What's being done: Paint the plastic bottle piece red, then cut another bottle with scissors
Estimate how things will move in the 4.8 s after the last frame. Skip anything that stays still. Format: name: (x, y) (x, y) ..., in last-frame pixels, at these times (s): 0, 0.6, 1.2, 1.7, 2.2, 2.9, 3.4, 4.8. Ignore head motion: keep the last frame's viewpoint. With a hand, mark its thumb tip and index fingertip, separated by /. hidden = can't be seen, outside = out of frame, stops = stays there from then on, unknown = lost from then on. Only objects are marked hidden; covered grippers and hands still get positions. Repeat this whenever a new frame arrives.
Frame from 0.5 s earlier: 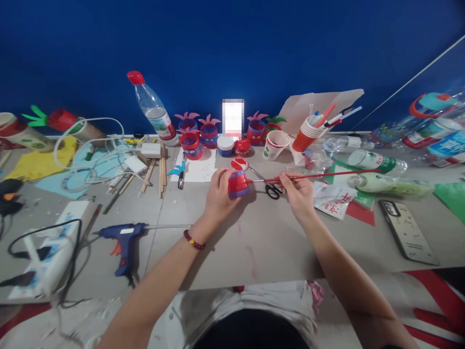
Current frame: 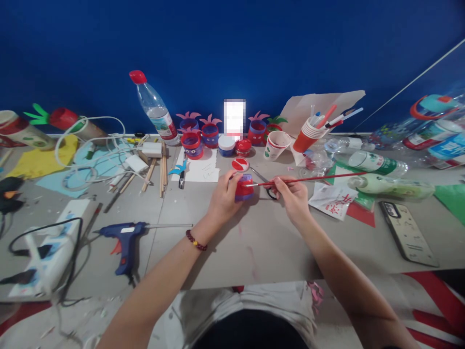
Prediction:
long red paintbrush: (300, 180) (312, 175) (303, 179) (306, 178) (313, 175) (303, 179) (305, 178) (311, 176)
right hand: (276, 177)/(272, 182) (285, 171)/(281, 178) (279, 177)/(276, 181) (280, 175)/(276, 180) (288, 171)/(283, 175) (280, 176)/(275, 180) (279, 175)/(275, 180) (282, 173)/(279, 177)

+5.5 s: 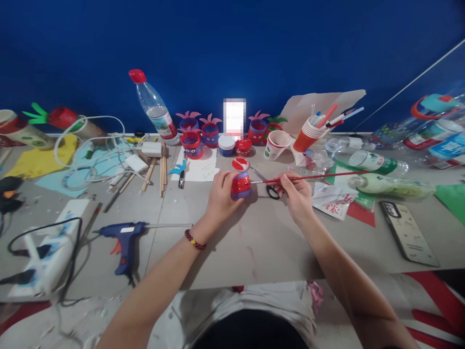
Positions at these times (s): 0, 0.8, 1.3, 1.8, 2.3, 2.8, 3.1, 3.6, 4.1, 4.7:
right hand: (281, 175)/(278, 180) (279, 176)/(274, 181) (289, 171)/(285, 176) (283, 175)/(279, 179) (278, 177)/(273, 181) (287, 172)/(283, 177) (281, 175)/(277, 180) (281, 174)/(277, 179) (288, 170)/(284, 176) (284, 175)/(279, 179)

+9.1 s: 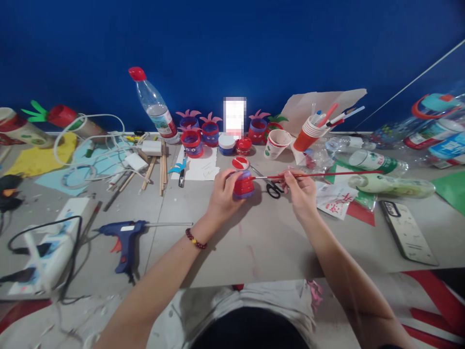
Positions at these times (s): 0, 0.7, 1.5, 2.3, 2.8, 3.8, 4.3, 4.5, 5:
red and purple plastic bottle piece: (243, 185) (241, 183) (239, 183) (225, 169) (229, 170) (243, 181) (240, 180) (241, 180) (245, 184)
long red paintbrush: (312, 175) (310, 177) (308, 177) (313, 173) (315, 175) (307, 184) (319, 180) (315, 185) (306, 192)
left hand: (246, 190)/(243, 173) (242, 193)/(239, 171) (243, 189)/(238, 173) (214, 167)/(229, 170) (223, 170)/(226, 166) (244, 186)/(242, 167) (243, 185)/(233, 163) (240, 186)/(239, 169) (239, 190)/(246, 174)
right hand: (286, 171)/(281, 176) (286, 174)/(285, 176) (277, 177)/(274, 181) (296, 167)/(294, 171) (298, 166)/(295, 170) (275, 182)/(272, 182) (290, 178)/(285, 178) (282, 181)/(277, 181) (270, 188)/(263, 188)

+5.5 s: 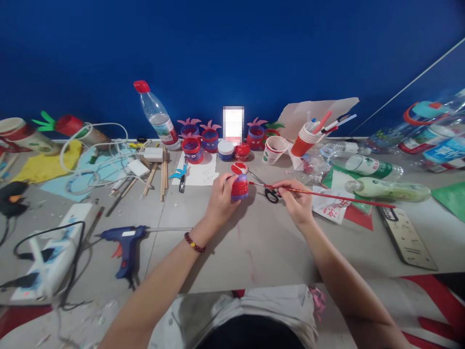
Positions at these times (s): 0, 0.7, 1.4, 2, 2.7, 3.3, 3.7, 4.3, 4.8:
red and purple plastic bottle piece: (240, 187) (239, 187) (217, 173) (210, 172) (209, 167) (209, 161) stops
long red paintbrush: (320, 195) (308, 192) (317, 188) (316, 189) (319, 188) (318, 189) stops
red and purple plastic bottle piece: (192, 149) (192, 149) (192, 149) (192, 149) (192, 149) (192, 149) (192, 149) (187, 150) (177, 154)
left hand: (236, 193)/(238, 177) (242, 192)/(237, 177) (221, 182)/(209, 165) (218, 181)/(212, 165) (215, 177)/(216, 163) (213, 171)/(213, 157) (198, 160)/(178, 144) (195, 149)/(175, 134) (185, 151)/(164, 136)

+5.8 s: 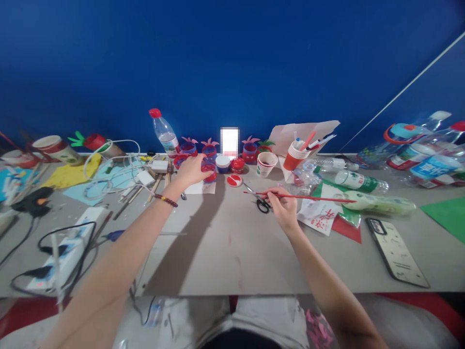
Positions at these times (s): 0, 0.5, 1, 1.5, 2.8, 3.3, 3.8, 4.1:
long red paintbrush: (299, 197) (298, 197) (298, 198) (289, 201) (236, 199) (224, 185) (239, 169) (235, 169)
left hand: (211, 172)/(206, 158) (206, 167)/(200, 155) (207, 164)/(199, 150) (215, 190)/(218, 198) (238, 214)/(235, 223) (231, 210)/(230, 215) (229, 207)/(230, 213) (228, 207)/(229, 213)
right hand: (268, 193)/(265, 195) (268, 193)/(264, 195) (268, 192)/(264, 195) (269, 193)/(263, 192) (227, 192)/(224, 182) (216, 178)/(215, 176) (232, 163)/(233, 161) (224, 161)/(222, 162)

